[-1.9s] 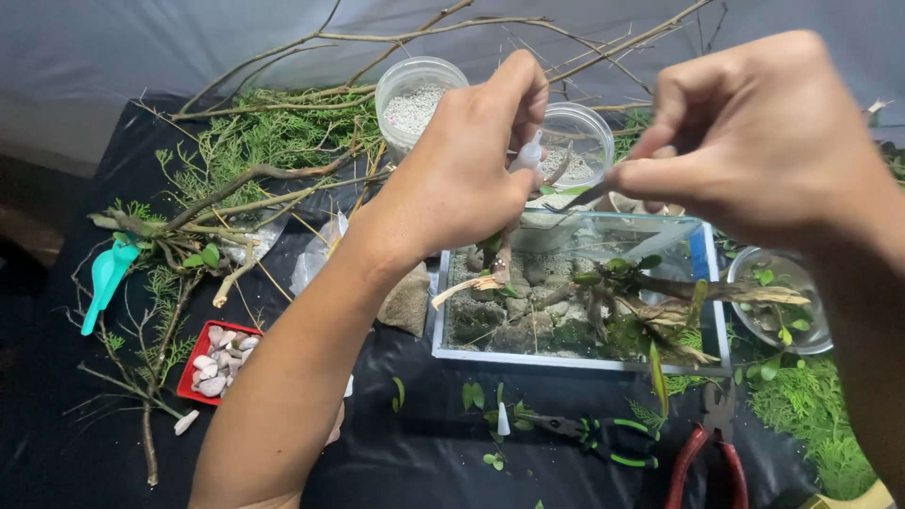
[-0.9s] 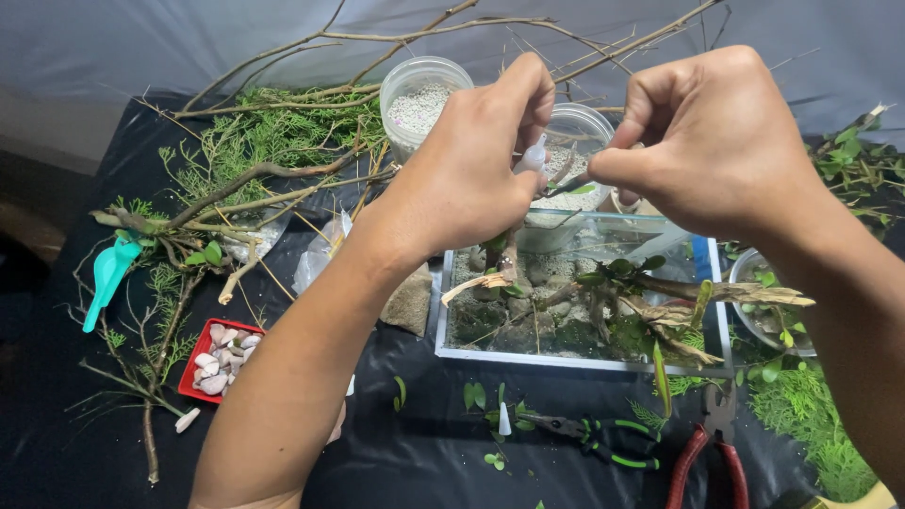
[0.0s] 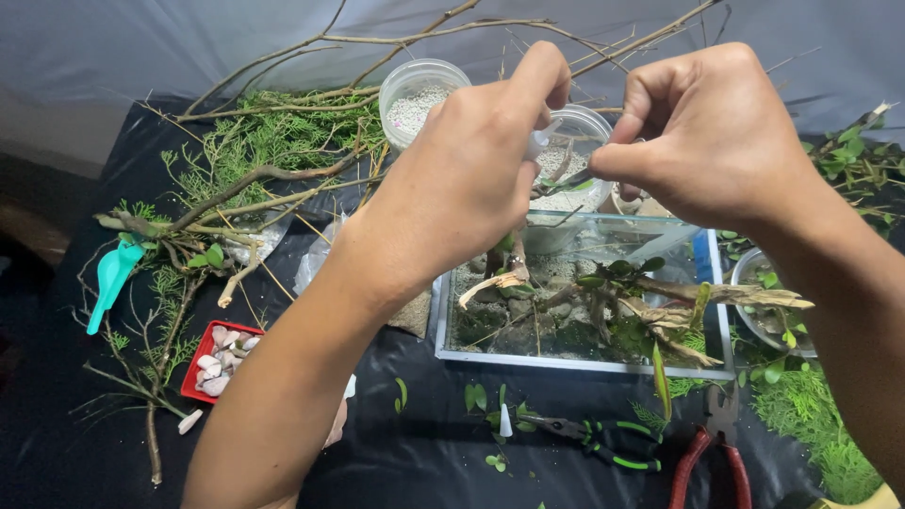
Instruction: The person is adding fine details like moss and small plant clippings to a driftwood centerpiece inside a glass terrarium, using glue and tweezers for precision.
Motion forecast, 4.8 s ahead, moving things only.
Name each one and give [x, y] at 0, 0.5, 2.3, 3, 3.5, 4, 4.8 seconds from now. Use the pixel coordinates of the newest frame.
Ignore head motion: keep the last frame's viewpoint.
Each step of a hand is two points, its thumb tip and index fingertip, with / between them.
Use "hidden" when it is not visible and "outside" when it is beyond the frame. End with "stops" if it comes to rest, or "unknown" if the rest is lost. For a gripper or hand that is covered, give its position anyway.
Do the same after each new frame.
small white glue bottle: [536, 143] hidden [479, 412] [479, 399] [473, 399] [466, 394] [489, 417]
metal tweezers: [577, 178] [575, 181] [814, 461] [640, 396] [637, 395] [635, 394] [560, 419]
left hand: [502, 168]/[545, 109] [484, 160]/[539, 116] [482, 416]/[466, 421] [484, 411]/[483, 379] [483, 408]/[487, 365] [479, 403]/[472, 363] [505, 421]/[488, 399]
right hand: [600, 164]/[633, 166] [601, 166]/[628, 170] [810, 483]/[806, 481] [645, 417]/[651, 409] [659, 416]/[663, 404] [658, 418]/[663, 413] [566, 437]/[564, 419]

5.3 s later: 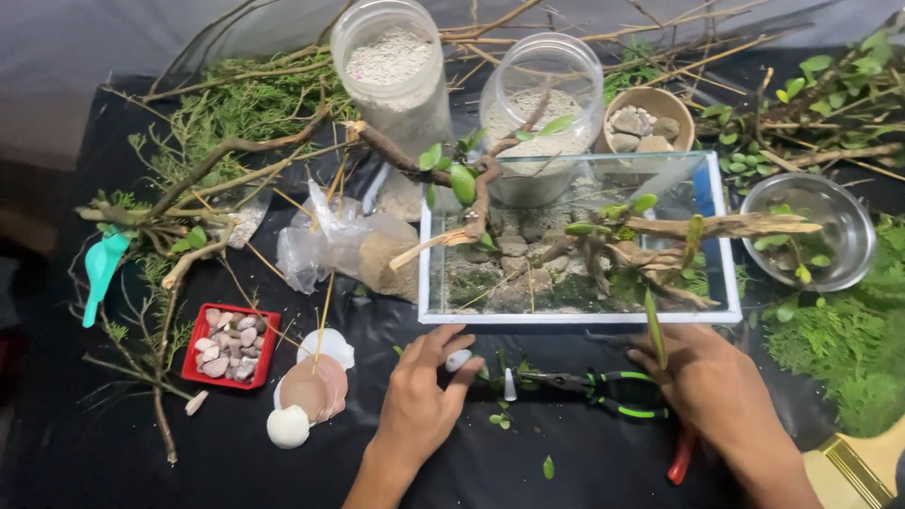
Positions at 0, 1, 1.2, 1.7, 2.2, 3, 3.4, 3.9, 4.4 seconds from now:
metal tweezers: [622, 349] [590, 359] [588, 365] [583, 362] [571, 362] [594, 380] [603, 389] [609, 404] [623, 381]
left hand: [478, 363]/[459, 325] [478, 359]/[464, 326] [476, 358]/[466, 326] [476, 358]/[468, 328] [477, 358]/[469, 328] [483, 363]/[468, 326] [492, 385]/[457, 370] [537, 403]/[514, 376] [525, 401]/[509, 397]
right hand: [635, 358]/[634, 347] [625, 380]/[609, 357] [609, 373]/[605, 364] [595, 364]/[597, 360] [590, 371]/[585, 363] [609, 390]/[607, 387] [625, 402]/[634, 403] [626, 416]/[642, 419] [654, 401]/[640, 382]

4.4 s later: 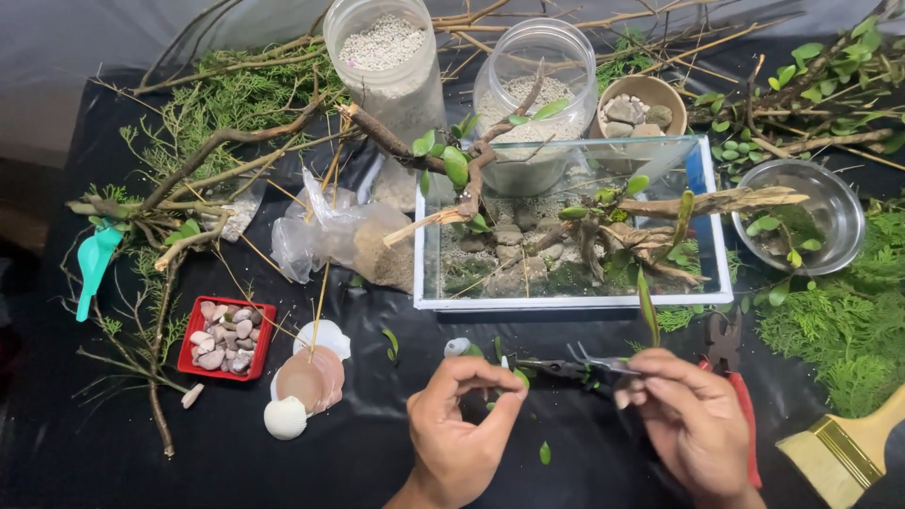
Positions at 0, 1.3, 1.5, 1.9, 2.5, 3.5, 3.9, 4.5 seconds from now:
small white glue bottle: [457, 346] [457, 346] [457, 346] [457, 346] [457, 346] [457, 346] [465, 351] [482, 366]
metal tweezers: [619, 366] [637, 404] [642, 405] [625, 404] [624, 399] [813, 351] [776, 291] [743, 285]
small oval green leaf: [520, 378] [539, 385] [541, 387] [551, 398] [558, 400] [758, 331] [713, 249] [694, 260]
left hand: [523, 384]/[507, 381] [536, 387]/[520, 368] [539, 391]/[516, 368] [546, 397]/[522, 378] [554, 399]/[533, 378] [477, 380]/[452, 341] [467, 359]/[465, 341] [491, 370]/[479, 354]
right hand: [649, 385]/[636, 367] [660, 440]/[674, 418] [673, 438]/[688, 417] [657, 414]/[669, 404] [641, 408]/[666, 405] [875, 398]/[862, 423] [794, 336]/[774, 358] [772, 347]/[745, 349]

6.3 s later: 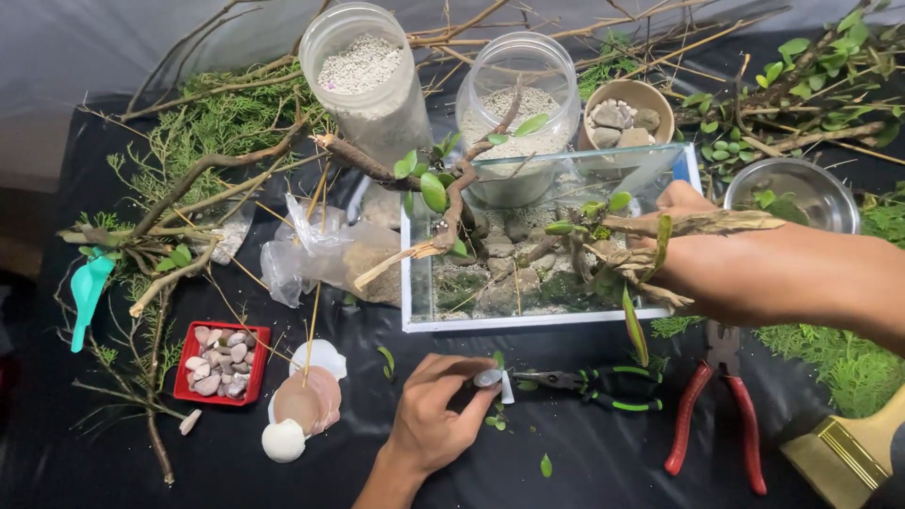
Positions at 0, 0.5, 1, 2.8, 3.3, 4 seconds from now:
small white glue bottle: [488, 378] [487, 376] [487, 376] [472, 433] [513, 444] [486, 425]
metal tweezers: hidden hidden hidden [804, 362] [632, 446] [613, 426]
left hand: [496, 383]/[490, 374] [495, 382]/[489, 373] [497, 381]/[489, 376] [498, 417]/[487, 428] [566, 427]/[559, 427] [545, 417]/[539, 420]
right hand: [699, 277]/[661, 249] [677, 259]/[674, 274] [618, 259]/[625, 248] [844, 396]/[828, 380] [655, 454]/[651, 448] [627, 436]/[628, 430]

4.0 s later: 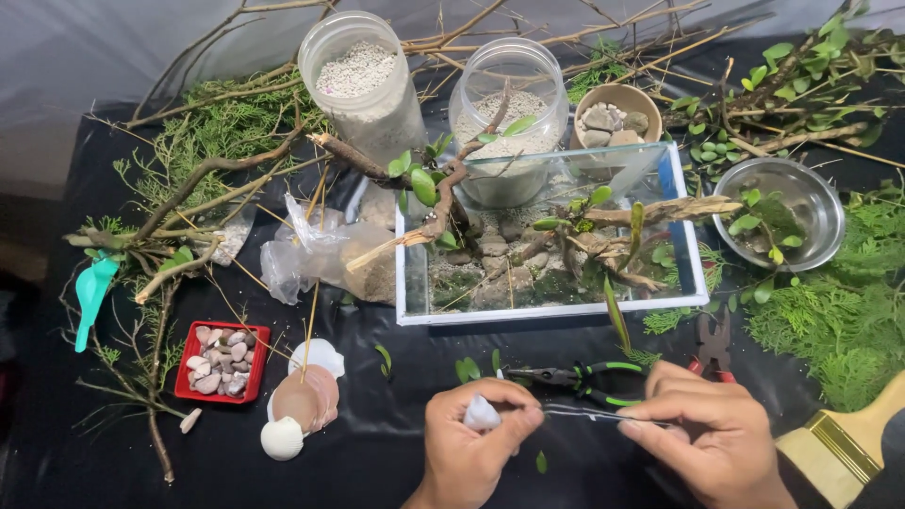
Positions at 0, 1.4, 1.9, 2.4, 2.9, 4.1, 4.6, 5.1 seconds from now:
small white glue bottle: [481, 414] hidden hidden hidden [460, 403] [489, 396] stops
metal tweezers: [605, 416] [618, 373] [623, 375] [588, 394] [579, 397] [602, 392] stops
small oval green leaf: hidden [556, 363] [523, 393] [523, 393] [523, 393] [538, 385] [544, 386] [545, 386]
right hand: [619, 425]/[620, 420] [642, 383]/[645, 385] [644, 385]/[648, 385] [593, 403]/[592, 396] [589, 406]/[585, 398] [612, 399]/[612, 394] [615, 401]/[616, 391] [617, 402]/[620, 396]

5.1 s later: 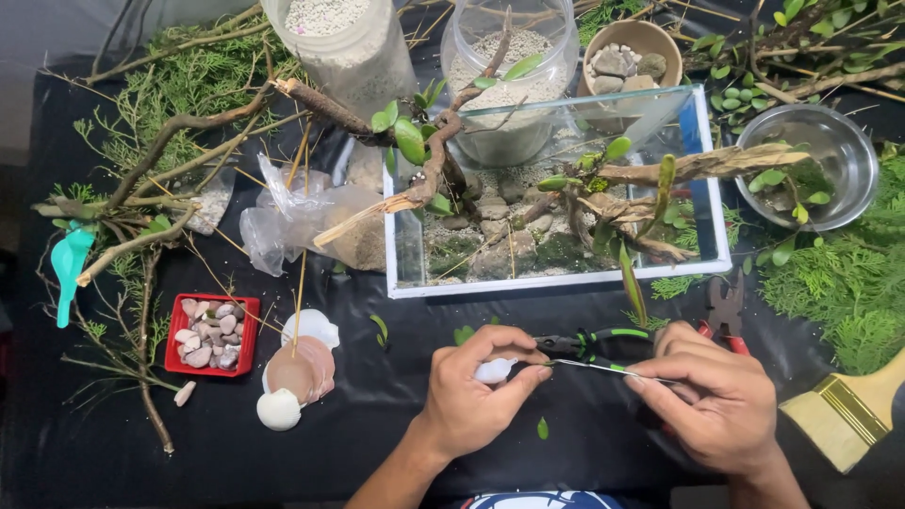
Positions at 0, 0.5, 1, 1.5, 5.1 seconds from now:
small white glue bottle: [493, 370] [490, 370] [492, 371] [468, 330] [640, 202]
metal tweezers: [611, 369] [614, 366] [612, 367] [756, 254] [830, 237]
small oval green leaf: [547, 363] [548, 362] [550, 362] [684, 224] [766, 123]
left hand: [549, 370]/[532, 348] [546, 367]/[528, 344] [548, 366]/[530, 343] [466, 339]/[467, 308] [644, 218]/[635, 178]
right hand: [624, 379]/[627, 373] [629, 375]/[634, 368] [631, 374]/[635, 372] [792, 278]/[794, 278] [824, 328]/[862, 340]

